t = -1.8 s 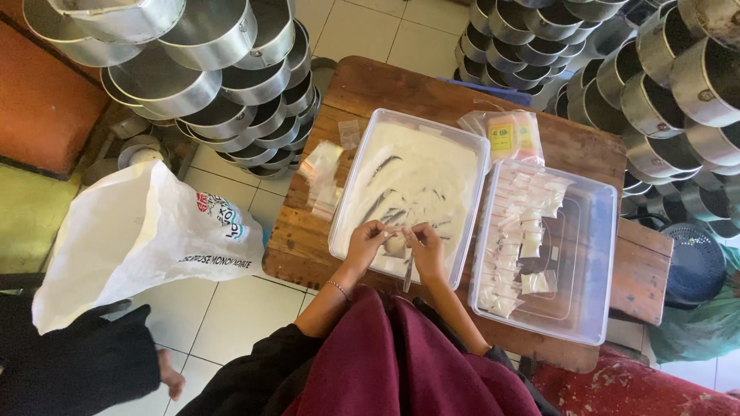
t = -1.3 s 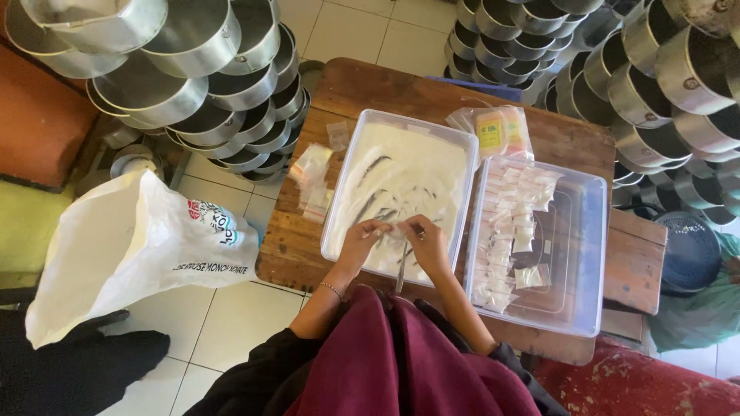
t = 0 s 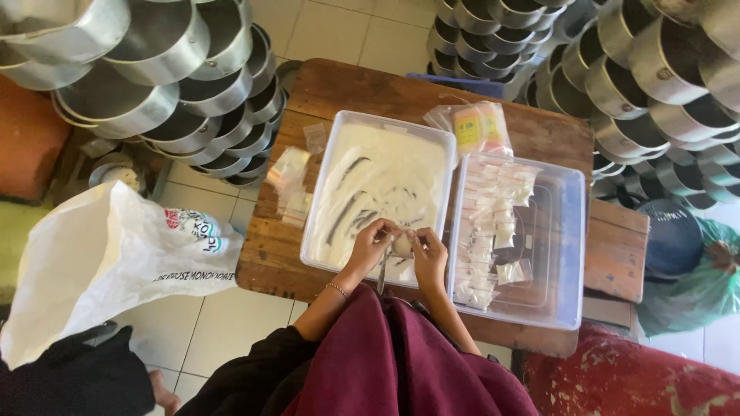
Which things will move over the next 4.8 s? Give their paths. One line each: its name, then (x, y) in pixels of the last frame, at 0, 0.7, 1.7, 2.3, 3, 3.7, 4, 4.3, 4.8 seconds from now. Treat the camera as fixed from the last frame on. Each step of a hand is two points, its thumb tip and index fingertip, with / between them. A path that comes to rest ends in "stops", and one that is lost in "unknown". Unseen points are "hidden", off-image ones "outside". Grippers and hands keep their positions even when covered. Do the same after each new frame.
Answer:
small clear zip bag of white powder: (400, 244) (476, 254) (496, 223) hidden hidden hidden hidden hidden hidden
small clear zip bag: hidden hidden hidden hidden hidden (291, 222) (286, 215) (307, 218) (340, 227)
left hand: (398, 233)/(400, 233) (475, 245)/(472, 242) (466, 249)/(474, 225) (304, 213)/(292, 192) (276, 246)/(274, 234) (275, 244)/(276, 235) (284, 224)/(281, 218) (304, 221)/(307, 217) (342, 226)/(337, 223)
right hand: (409, 234)/(409, 236) (489, 249)/(489, 246) (491, 223)/(504, 216) (310, 213)/(309, 206) (291, 217)/(288, 210) (286, 218)/(285, 212) (286, 210)/(289, 205) (304, 207)/(309, 202) (338, 226)/(345, 222)

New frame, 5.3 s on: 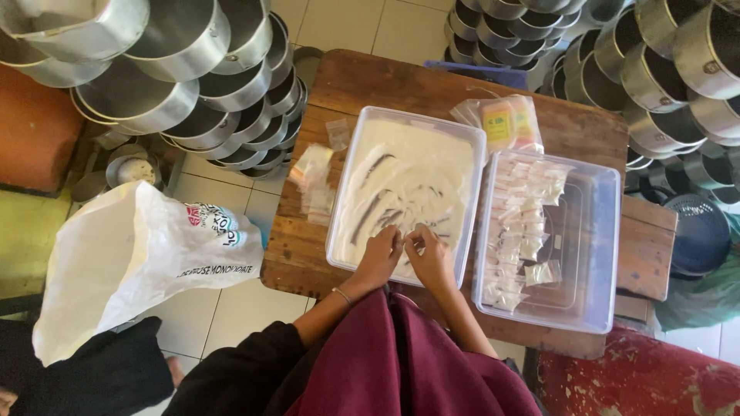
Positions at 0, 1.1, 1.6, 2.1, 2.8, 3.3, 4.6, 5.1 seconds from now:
small clear zip bag: (402, 242) (408, 254) (371, 245) (353, 241) (337, 244) (336, 225) (374, 230) (379, 228)
metal spoon: hidden hidden (438, 248) (457, 203) (411, 209) (410, 232) (416, 216) (403, 213)
left hand: (403, 243)/(396, 241) (403, 252)/(403, 253) (375, 240)/(372, 240) (358, 239)/(350, 237) (338, 240)/(337, 239) (333, 218)/(331, 216) (375, 224)/(367, 225) (375, 222)/(370, 220)
right hand: (407, 239)/(410, 239) (424, 258)/(422, 254) (446, 270)/(440, 270) (485, 214)/(474, 213) (425, 197)/(409, 200) (429, 222)/(414, 229) (456, 200)/(440, 208) (422, 199)/(415, 207)

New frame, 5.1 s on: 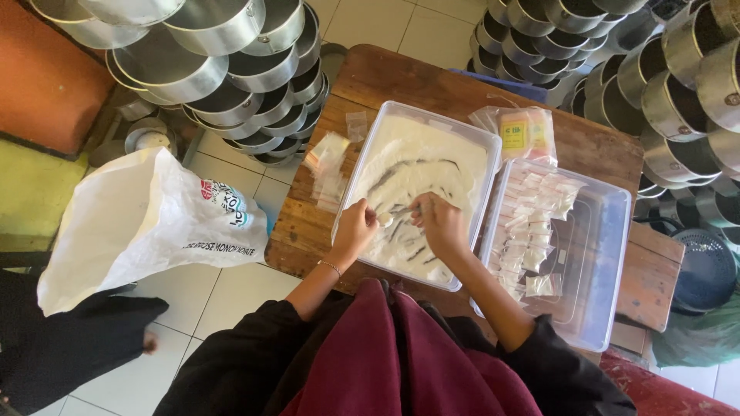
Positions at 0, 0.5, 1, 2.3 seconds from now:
small clear zip bag: (378, 224) (382, 221) (367, 220) (364, 232)
metal spoon: (404, 211) (412, 205) (420, 198) (417, 239)
left hand: (375, 218)/(371, 215) (394, 217)/(384, 219) (364, 210)/(360, 210) (365, 225)/(359, 223)
right hand: (424, 199)/(416, 207) (390, 209)/(394, 214) (445, 205)/(435, 206) (463, 234)/(448, 239)

